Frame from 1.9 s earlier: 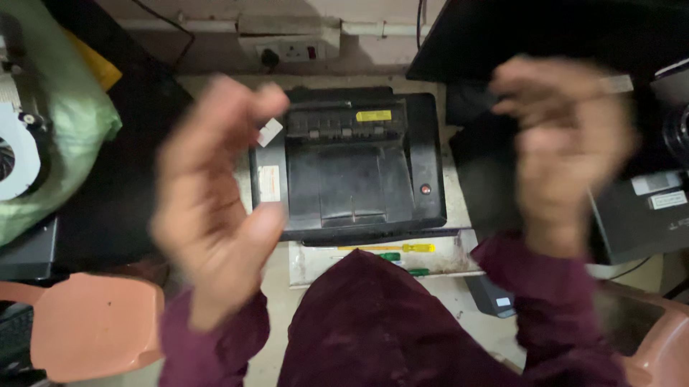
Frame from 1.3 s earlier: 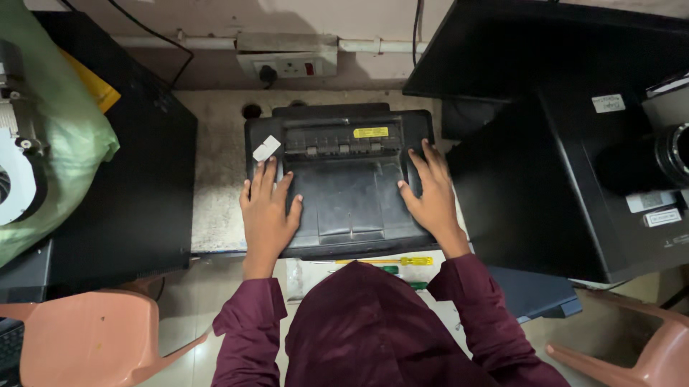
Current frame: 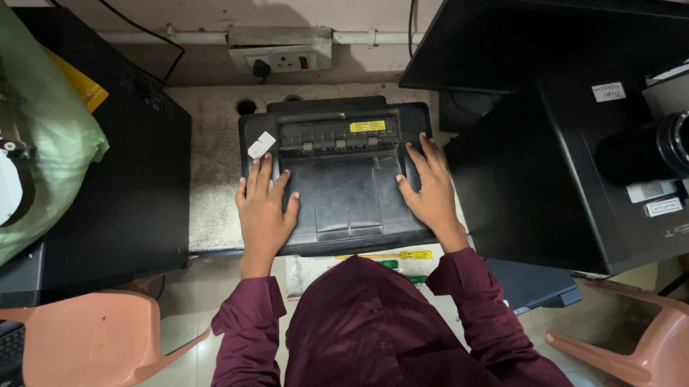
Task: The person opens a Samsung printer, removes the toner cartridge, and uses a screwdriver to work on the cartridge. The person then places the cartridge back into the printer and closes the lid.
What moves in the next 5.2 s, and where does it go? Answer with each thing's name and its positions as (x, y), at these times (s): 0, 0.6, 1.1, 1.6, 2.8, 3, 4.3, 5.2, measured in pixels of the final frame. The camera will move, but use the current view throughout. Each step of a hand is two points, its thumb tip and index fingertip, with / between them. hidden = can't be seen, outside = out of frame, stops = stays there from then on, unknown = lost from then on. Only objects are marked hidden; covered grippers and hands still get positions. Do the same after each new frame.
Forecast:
left hand: (295, 195)/(286, 174) (294, 195)/(286, 173) (304, 152)/(297, 140) (306, 148)/(300, 137) (306, 146)/(301, 138) (306, 148)/(301, 138) (243, 221)/(260, 221) (219, 225)/(240, 208)
right hand: (401, 179)/(410, 145) (400, 179)/(409, 146) (371, 154)/(378, 136) (365, 145)/(375, 134) (338, 144)/(338, 137) (338, 144)/(341, 140) (405, 206)/(398, 195) (477, 172)/(447, 162)

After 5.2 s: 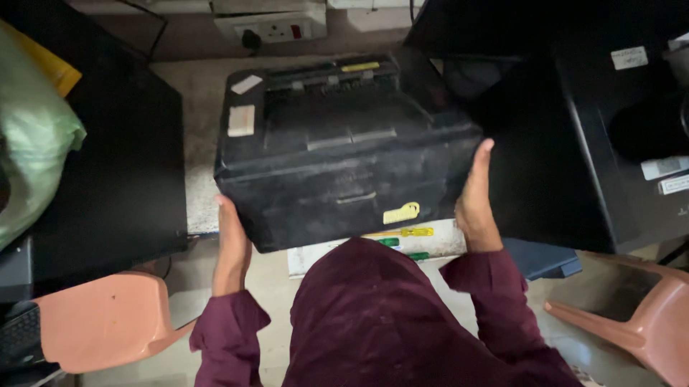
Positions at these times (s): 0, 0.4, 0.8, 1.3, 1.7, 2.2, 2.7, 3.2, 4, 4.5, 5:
black Samsung printer: (344, 153) (342, 133) (343, 120) (342, 118) (341, 123) (335, 126) (337, 126) (337, 110) (347, 107) (353, 105) (350, 100)
left hand: (217, 195)/(238, 178) (211, 109)/(187, 78) (240, 65)/(228, 49) (238, 60)/(223, 48) (234, 55)/(222, 48) (233, 44)/(225, 37) (231, 62)/(220, 63) (236, 35)/(221, 45) (349, 44)/(319, 42) (342, 47)/(323, 35) (340, 50)/(326, 35)
right hand: (490, 141)/(457, 131) (454, 113)/(446, 107) (455, 95)/(455, 90) (460, 86)/(452, 78) (459, 89)/(451, 81) (450, 111)/(458, 87) (453, 86)/(456, 67) (450, 77)/(470, 55) (288, 112)/(330, 65) (283, 107)/(337, 52) (313, 162)/(355, 150)

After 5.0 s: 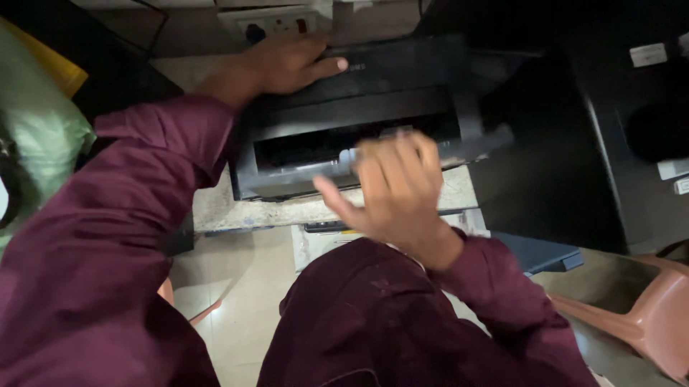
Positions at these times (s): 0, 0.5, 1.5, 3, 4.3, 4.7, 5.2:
black Samsung printer: (353, 116) (357, 127) (344, 128) (336, 127) stops
left hand: (341, 67)/(327, 53) (340, 65)/(322, 52) (343, 88)/(323, 51) (362, 231)/(368, 225) (339, 232)/(362, 227) (363, 231)/(366, 232) (363, 233)/(367, 237)
right hand: (319, 179)/(360, 166) (357, 276)/(372, 256) (370, 214)/(369, 200) (362, 203)/(361, 187) (365, 197)/(358, 181) (364, 203)/(367, 172) (380, 172)/(374, 162)

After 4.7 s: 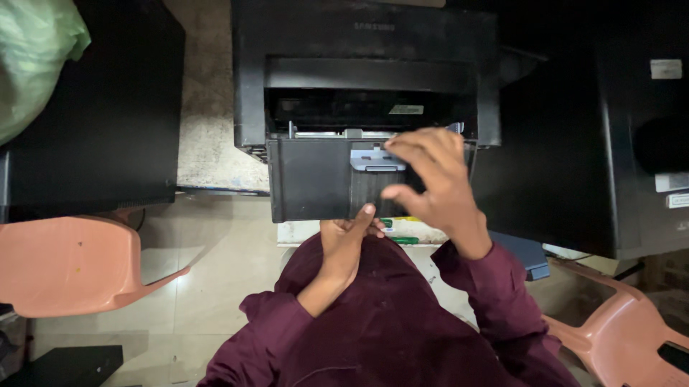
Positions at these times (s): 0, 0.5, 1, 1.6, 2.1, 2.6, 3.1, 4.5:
left hand: (370, 208)/(372, 209) (370, 209)/(372, 214) (369, 211)/(380, 218) (369, 210)/(380, 218) (373, 218)/(377, 216) (374, 225)/(374, 225) (374, 222)/(380, 219) (267, 97)/(227, 65)
right hand: (384, 180)/(394, 147) (406, 149)/(401, 137) (379, 171)/(382, 158) (379, 187)/(379, 176) (381, 215)/(376, 203) (377, 218)/(386, 209) (373, 220)/(387, 215) (457, 108)/(500, 48)

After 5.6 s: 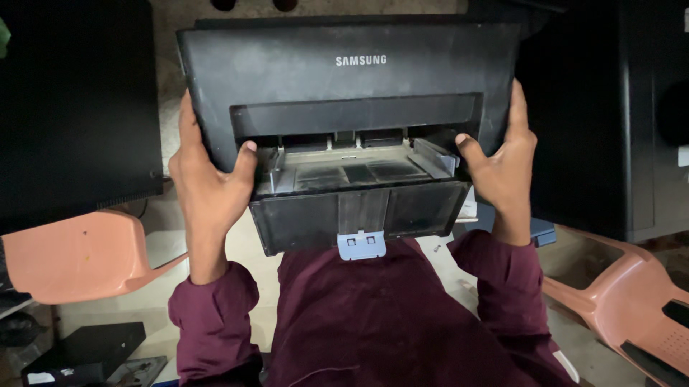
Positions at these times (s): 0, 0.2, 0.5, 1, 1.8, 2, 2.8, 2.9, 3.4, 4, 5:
black Samsung printer: (353, 120) (351, 123) (353, 130) (356, 134) (357, 135) (357, 134) (356, 141) (356, 141) (356, 141) (356, 143) (353, 84)
left hand: (245, 145)/(194, 87) (246, 149)/(194, 89) (249, 156)/(195, 101) (251, 159)/(194, 107) (254, 161)/(197, 107) (252, 162)/(196, 108) (252, 169)/(196, 120) (253, 170)/(196, 120) (253, 169)/(198, 119) (254, 172)/(196, 117) (243, 91)/(214, 48)
right hand: (464, 137)/(507, 75) (463, 139)/(505, 80) (463, 147)/(508, 89) (463, 152)/(510, 92) (462, 152)/(507, 94) (463, 152)/(508, 95) (460, 160)/(509, 103) (460, 162)/(510, 102) (459, 159)/(508, 106) (457, 159)/(508, 106) (461, 93)/(489, 31)

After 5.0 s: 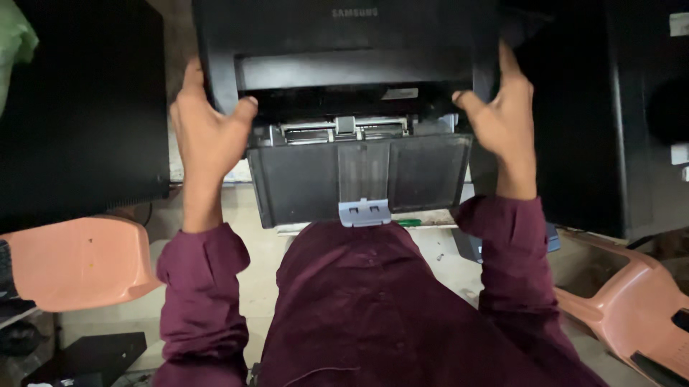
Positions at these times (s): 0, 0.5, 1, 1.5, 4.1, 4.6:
black Samsung printer: (353, 88) (346, 82) (350, 80) (354, 76) (338, 71) (347, 70)
left hand: (245, 97)/(217, 56) (253, 118)/(198, 87) (233, 79)/(210, 35) (237, 77)/(203, 25) (223, 128)/(191, 67) (232, 29)/(214, 3)
right hand: (460, 95)/(485, 35) (451, 45)/(454, 4) (459, 81)/(486, 22) (461, 80)/(500, 24) unknown

